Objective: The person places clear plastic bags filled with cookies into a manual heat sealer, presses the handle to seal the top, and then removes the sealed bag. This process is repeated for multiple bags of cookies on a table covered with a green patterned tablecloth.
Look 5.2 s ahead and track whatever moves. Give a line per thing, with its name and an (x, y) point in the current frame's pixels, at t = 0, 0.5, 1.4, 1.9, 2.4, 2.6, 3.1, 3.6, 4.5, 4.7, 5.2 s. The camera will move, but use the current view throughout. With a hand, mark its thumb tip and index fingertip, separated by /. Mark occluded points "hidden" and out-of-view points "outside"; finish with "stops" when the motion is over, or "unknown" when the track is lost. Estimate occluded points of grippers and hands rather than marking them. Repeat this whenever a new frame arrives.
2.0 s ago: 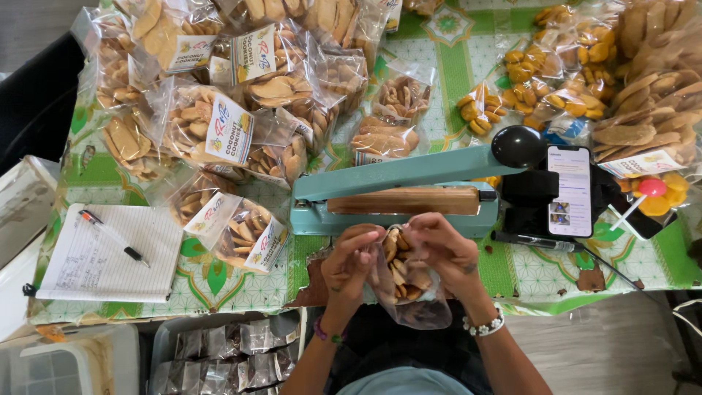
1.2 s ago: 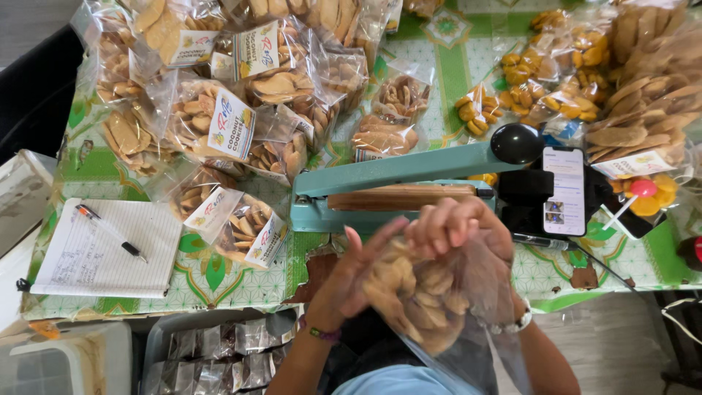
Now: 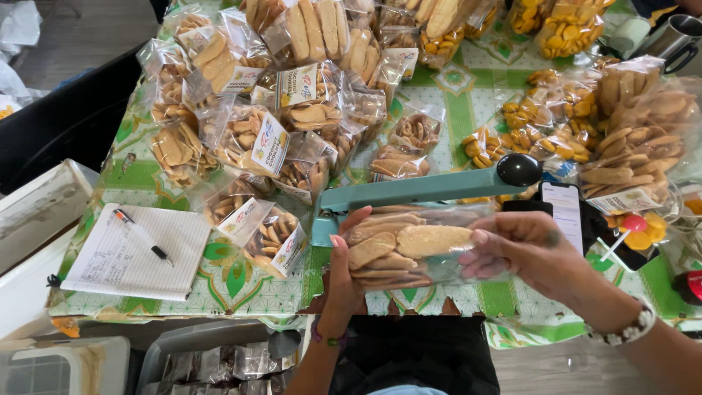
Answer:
clear bag of coconut cookies: (397, 250) (396, 261) (410, 269) (414, 284) (409, 279) (404, 273) (401, 257) (406, 254) (411, 262) (410, 263) (411, 268)
left hand: (331, 238)/(368, 212) (345, 233)/(389, 225) (355, 270)/(375, 234) (384, 256)/(389, 249) (384, 250)/(382, 242) (379, 245)/(373, 238) (401, 286)/(392, 246) (397, 274)/(394, 249) (396, 255)/(392, 249) stops
right hand: (481, 237)/(465, 240) (468, 264)/(437, 248) (470, 292)/(435, 226) (421, 263)/(418, 245) (423, 248)/(426, 243) (427, 245)/(426, 236) (412, 281)/(414, 243) (424, 263)/(421, 250) (427, 259)/(430, 249) (427, 257)/(431, 250) (427, 272)/(435, 262)

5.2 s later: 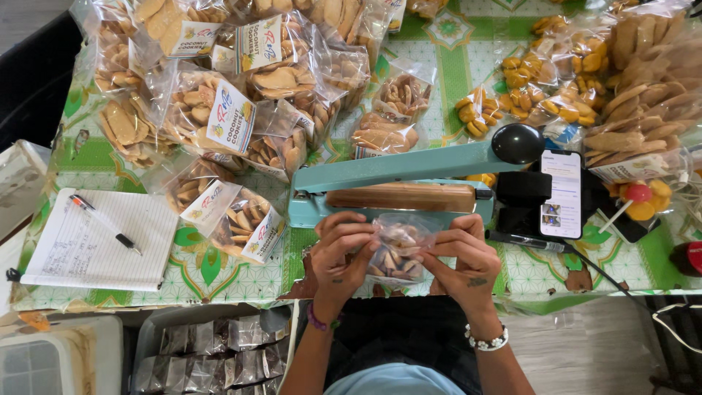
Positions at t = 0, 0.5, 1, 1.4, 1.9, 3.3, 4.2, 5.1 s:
left hand: (380, 240)/(372, 237) (385, 239)/(362, 208) (407, 253)/(401, 242) (410, 251)/(403, 237) (393, 238)/(373, 197) (388, 232)/(385, 229) (407, 251)/(361, 193) (377, 260)/(348, 205)
right hand: (416, 257)/(425, 248) (425, 254)/(445, 227) (419, 263)/(428, 236) (422, 254)/(433, 214) (434, 241)/(443, 211) (433, 239)/(441, 221) (426, 234)/(432, 229) (418, 267)/(417, 242)

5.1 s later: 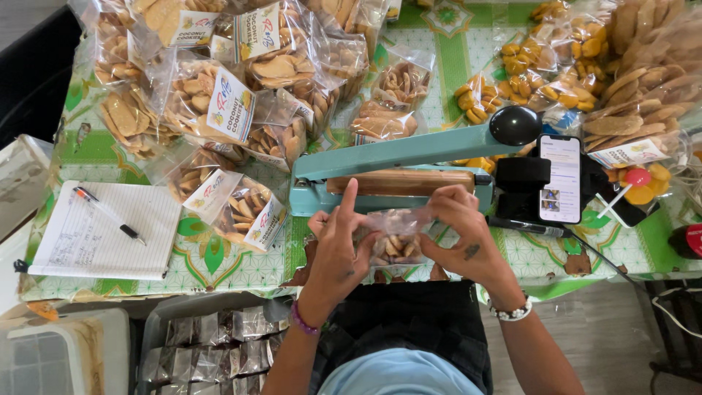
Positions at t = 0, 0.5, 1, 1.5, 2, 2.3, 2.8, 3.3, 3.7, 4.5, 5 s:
clear bag of coconut cookies: (397, 240) (394, 239) (392, 236) (408, 268) (460, 231) (427, 225) (423, 220) (422, 216) (421, 218) (422, 229) (419, 216)
left hand: (379, 234)/(350, 179) (384, 235)/(354, 178) (384, 231)/(354, 179) (369, 263)/(366, 189) (415, 209)/(470, 217) (387, 203)/(424, 201) (378, 200)/(421, 197) (380, 194)/(429, 199) (380, 194)/(426, 198) (380, 202)/(427, 208) (378, 192)/(420, 193)
right hand: (419, 240)/(418, 216) (416, 238)/(416, 224) (402, 238)/(404, 220) (434, 280)/(429, 259) (466, 181)/(462, 178) (416, 179)/(428, 155) (419, 160)/(421, 145) (439, 111)/(430, 126) (462, 123)/(448, 106) (468, 158)/(442, 146) (471, 148)/(450, 150)

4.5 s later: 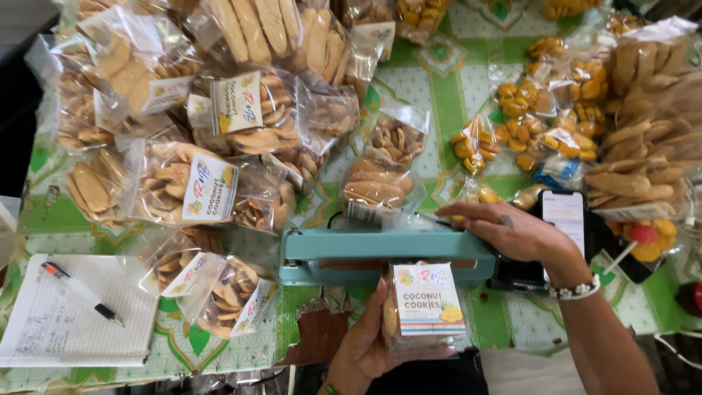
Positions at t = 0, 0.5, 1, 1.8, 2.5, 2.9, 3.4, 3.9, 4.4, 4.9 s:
clear bag of coconut cookies: (423, 307) (420, 296) (417, 293) (416, 294) (414, 294) (416, 291) (416, 288) (423, 342) (397, 349) (395, 320)
teal heat sealer with black knob: (389, 252) (387, 245) (385, 241) (385, 241) (384, 244) (384, 241) (385, 231) (395, 244) (400, 237) (400, 237)
left hand: (377, 278)/(428, 280) (374, 274)/(420, 268) (370, 276)/(413, 265) (370, 277)/(414, 264) (372, 272)/(423, 271) (371, 273)/(415, 266) (374, 266)/(430, 272) (389, 362)/(425, 310) (395, 385)/(402, 367) (372, 340)/(374, 336)
right hand: (469, 230)/(440, 213) (472, 220)/(449, 218) (473, 217)/(468, 221) (474, 217)/(471, 220) (474, 219)/(473, 221) (474, 217)/(473, 219) (473, 218)/(471, 220) (476, 261)/(468, 262) (418, 361)/(416, 364) (407, 329)/(420, 326)

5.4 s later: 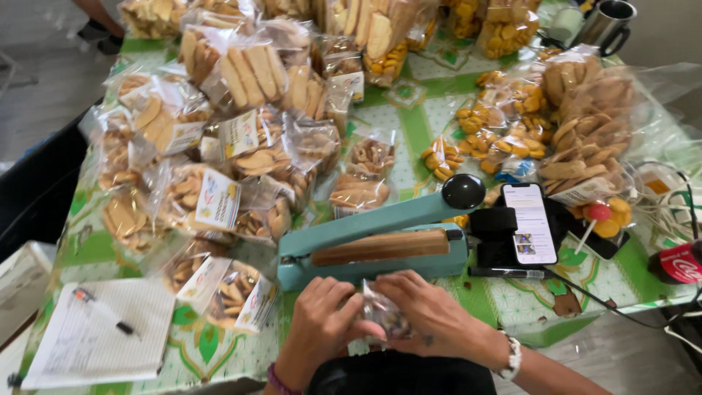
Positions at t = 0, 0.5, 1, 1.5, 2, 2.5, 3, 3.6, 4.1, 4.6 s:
clear bag of coconut cookies: (384, 314) (476, 164) (432, 122) (402, 129) stops
clear bag of coconut cookies: (579, 176) (579, 176) (579, 176) (586, 170) (561, 153) (480, 163) (471, 85) (393, 303) (398, 316) (391, 320)
clear bag of coconut cookies: (587, 136) (587, 136) (587, 136) (588, 133) (549, 122) (459, 133) stops
clear bag of coconut cookies: (595, 103) (595, 103) (595, 103) (595, 98) (548, 96) (440, 92) stops
left hand: (379, 330)/(358, 302) (440, 179)/(444, 122) (435, 138)/(448, 89) (560, 96)/(620, 48) (563, 56)/(564, 57) (446, 104)/(452, 45) (473, 144)/(439, 37) (415, 358)/(373, 270) (361, 300)/(367, 287) (358, 293)/(358, 290)
right hand: (385, 345)/(369, 280) (465, 180)/(493, 130) (610, 117)/(647, 95) (606, 99)/(649, 76) (610, 55)/(613, 54) (526, 130)/(525, 109) (492, 52)/(500, 20) (434, 338)/(413, 266) (409, 284)/(398, 270) (399, 279)/(398, 280)

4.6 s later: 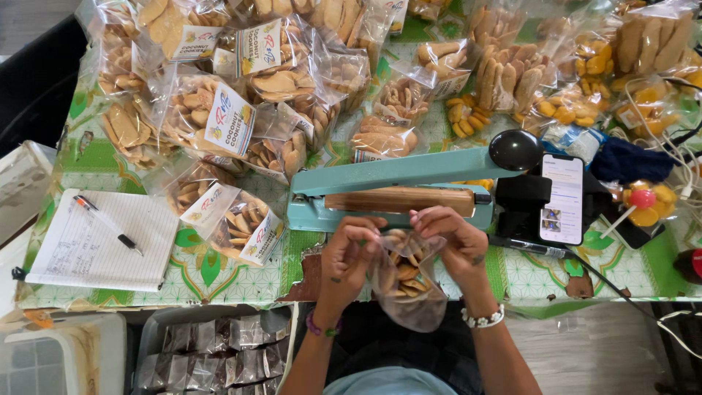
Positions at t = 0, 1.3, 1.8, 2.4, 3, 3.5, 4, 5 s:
clear bag of coconut cookies: (406, 274) (401, 247) (400, 252) (399, 254) (392, 255) (400, 256) (402, 257) (429, 323)
left hand: (378, 244)/(378, 240) (394, 262)/(392, 240) (386, 260)/(386, 250) (385, 250)/(374, 253) (385, 273)/(361, 222) (404, 268)/(399, 259) (388, 264)/(372, 221) (374, 307)/(437, 268)
right hand: (423, 236)/(423, 236) (418, 255)/(418, 241) (414, 263)/(413, 249) (417, 253)/(424, 250) (418, 263)/(433, 223) (412, 264)/(410, 250) (419, 260)/(438, 218) (440, 293)/(443, 279)

